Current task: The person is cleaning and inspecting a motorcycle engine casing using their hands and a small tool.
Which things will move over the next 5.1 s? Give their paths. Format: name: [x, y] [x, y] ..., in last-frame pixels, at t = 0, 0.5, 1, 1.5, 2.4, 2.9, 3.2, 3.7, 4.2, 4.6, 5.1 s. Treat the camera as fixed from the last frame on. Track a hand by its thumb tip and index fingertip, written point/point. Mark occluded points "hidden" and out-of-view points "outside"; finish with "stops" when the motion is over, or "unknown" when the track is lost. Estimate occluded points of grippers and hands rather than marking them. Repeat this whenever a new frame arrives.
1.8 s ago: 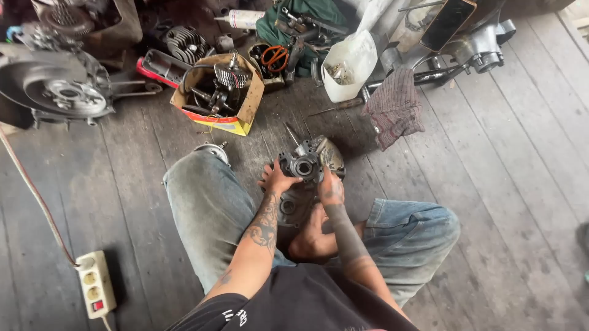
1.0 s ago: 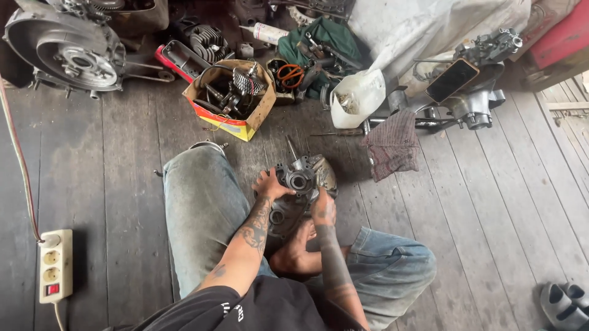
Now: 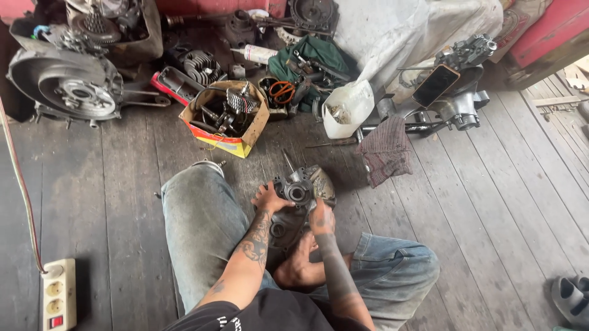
right hand: [316, 211]/[316, 203] [313, 221]/[315, 208] [312, 212]/[314, 203] [315, 208]/[318, 197] [314, 205]/[315, 197] [317, 216]/[316, 207] [314, 200]/[316, 187] [314, 208]/[317, 197] [314, 219]/[314, 206] [310, 214]/[314, 199] [309, 216]/[313, 200]

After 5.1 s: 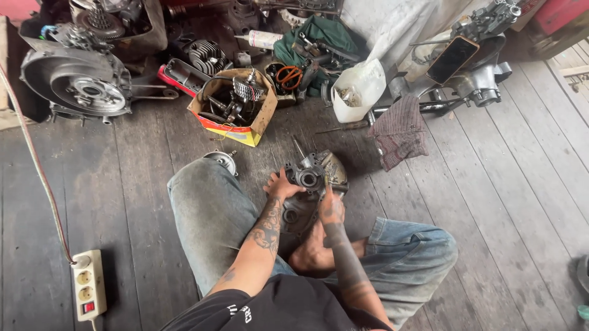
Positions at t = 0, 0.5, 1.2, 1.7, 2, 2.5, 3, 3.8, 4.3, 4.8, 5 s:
right hand: [322, 202]/[327, 186] [324, 207]/[326, 193] [325, 190]/[328, 180] [326, 187]/[328, 177] [325, 199]/[325, 189] [325, 189]/[328, 177] [325, 187]/[328, 174] [326, 207]/[329, 192] [326, 198]/[329, 183] stops

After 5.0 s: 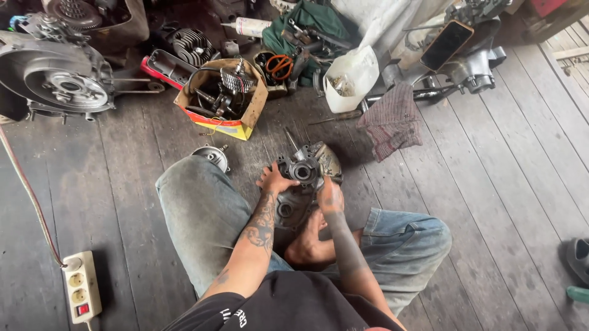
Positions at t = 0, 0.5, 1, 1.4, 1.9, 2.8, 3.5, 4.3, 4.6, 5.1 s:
small wire brush: [324, 172] [324, 173] [324, 179] [324, 175] [324, 179] [324, 184] [323, 165] [325, 165] [325, 180] [325, 172]

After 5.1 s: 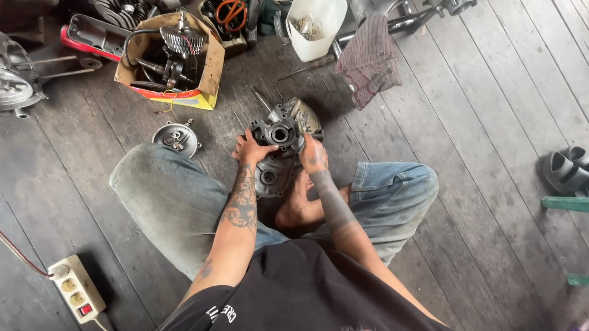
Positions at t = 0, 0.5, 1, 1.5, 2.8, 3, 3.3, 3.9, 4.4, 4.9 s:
right hand: [303, 151]/[305, 133] [309, 122]/[304, 136] [303, 145]/[305, 128] [302, 153]/[303, 136] [301, 148]/[302, 130] [302, 156]/[303, 138] [302, 158]/[304, 140] [303, 159]/[305, 138] [302, 154]/[302, 136] [303, 147]/[304, 129]

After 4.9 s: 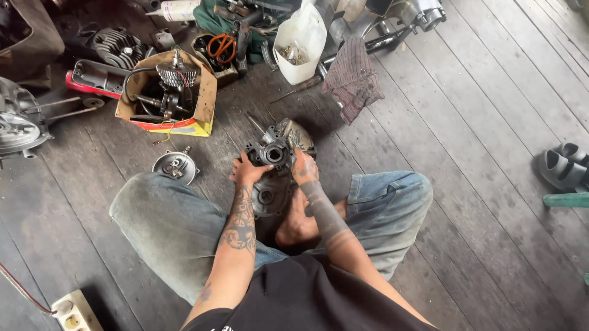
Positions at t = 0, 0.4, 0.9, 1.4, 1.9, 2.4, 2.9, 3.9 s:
right hand: [296, 163]/[296, 147] [296, 164]/[297, 146] [293, 157]/[293, 142] [295, 154]/[295, 144] [297, 165]/[297, 149] [298, 174]/[297, 158] [299, 177]/[298, 160] [294, 163]/[296, 146]

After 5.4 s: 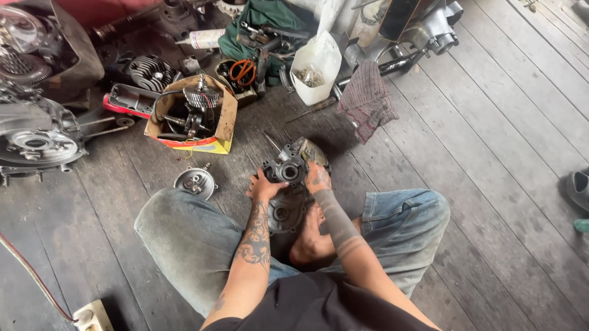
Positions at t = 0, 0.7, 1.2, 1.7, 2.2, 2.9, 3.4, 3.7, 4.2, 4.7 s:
small wire brush: [308, 158] [311, 164] [307, 152] [309, 144] [311, 157] [308, 152] [312, 153] [308, 146] [310, 150] [304, 153]
right hand: [309, 175]/[308, 162] [307, 180]/[311, 166] [309, 168]/[309, 154] [310, 149]/[314, 141] [301, 169]/[317, 158] [306, 162]/[311, 152] [312, 165]/[319, 159] [311, 159]/[312, 147] [312, 162]/[317, 154] [312, 165]/[313, 156]

